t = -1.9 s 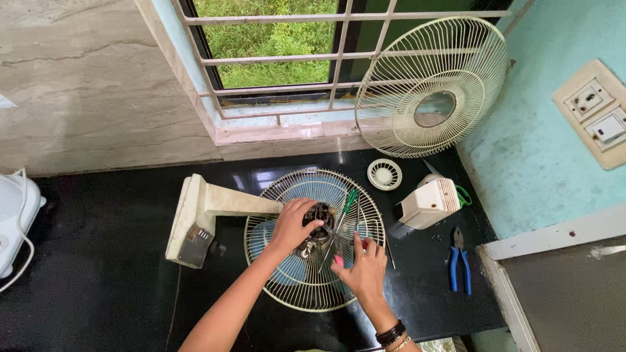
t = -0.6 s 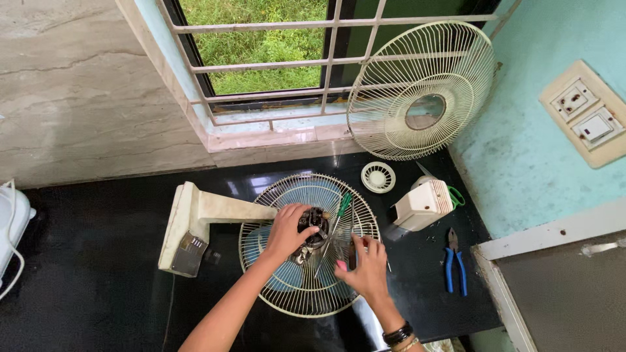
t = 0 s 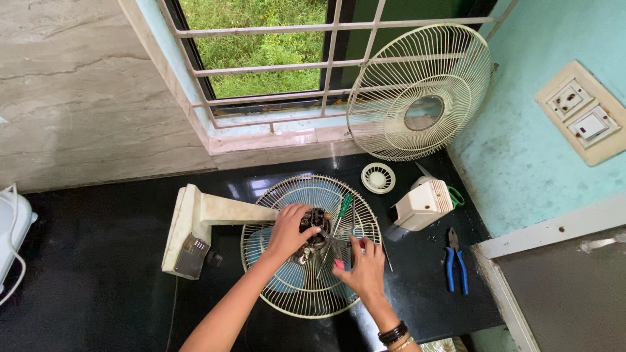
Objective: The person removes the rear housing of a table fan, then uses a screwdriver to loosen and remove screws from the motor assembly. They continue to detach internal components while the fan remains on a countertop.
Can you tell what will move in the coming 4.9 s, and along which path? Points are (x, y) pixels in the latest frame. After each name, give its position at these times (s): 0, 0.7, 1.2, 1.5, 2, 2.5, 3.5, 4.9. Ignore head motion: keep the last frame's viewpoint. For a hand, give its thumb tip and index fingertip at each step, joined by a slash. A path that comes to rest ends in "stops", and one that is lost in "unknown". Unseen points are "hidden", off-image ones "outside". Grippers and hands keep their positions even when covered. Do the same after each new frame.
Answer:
red-handled pliers: (345, 251) (357, 239) (341, 256) (338, 253) (338, 252) (344, 252) (359, 232) (392, 255)
left hand: (318, 231)/(309, 207) (317, 231)/(309, 207) (317, 230)/(309, 207) (317, 230)/(309, 207) (317, 231)/(310, 207) (319, 231)/(310, 208) (326, 241)/(325, 240) (327, 241)/(324, 240)
right hand: (336, 269)/(352, 234) (351, 257)/(359, 219) (332, 272)/(352, 241) (329, 269)/(352, 239) (328, 269)/(352, 241) (338, 267)/(351, 236) (350, 241)/(377, 222) (383, 260)/(405, 240)

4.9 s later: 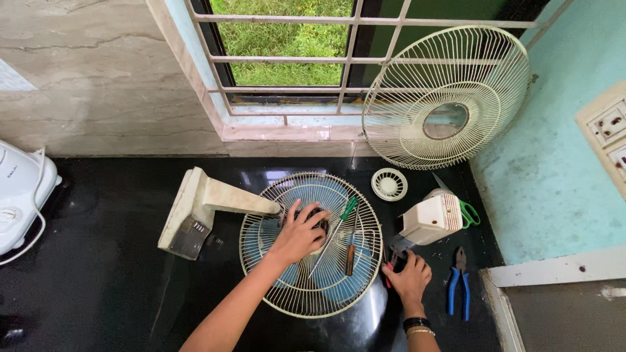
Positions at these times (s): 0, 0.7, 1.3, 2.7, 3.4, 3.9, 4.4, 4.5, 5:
small metal screw: hidden hidden hidden (322, 235) (323, 236) (322, 235) (322, 234) (322, 234) (353, 234)
left hand: (322, 241)/(320, 240) (326, 241)/(320, 238) (321, 242)/(316, 240) (313, 228)/(307, 208) (313, 229)/(308, 209) (313, 229)/(308, 209) (312, 229)/(308, 209) (313, 229)/(308, 209) (316, 235)/(311, 208)
right hand: (382, 267)/(409, 250) (383, 252)/(396, 241) (331, 242)/(333, 234) (324, 240)/(326, 235) (324, 241)/(328, 237) (324, 241)/(327, 236) (324, 241)/(326, 235) (325, 241)/(327, 234) (351, 236)/(354, 234)

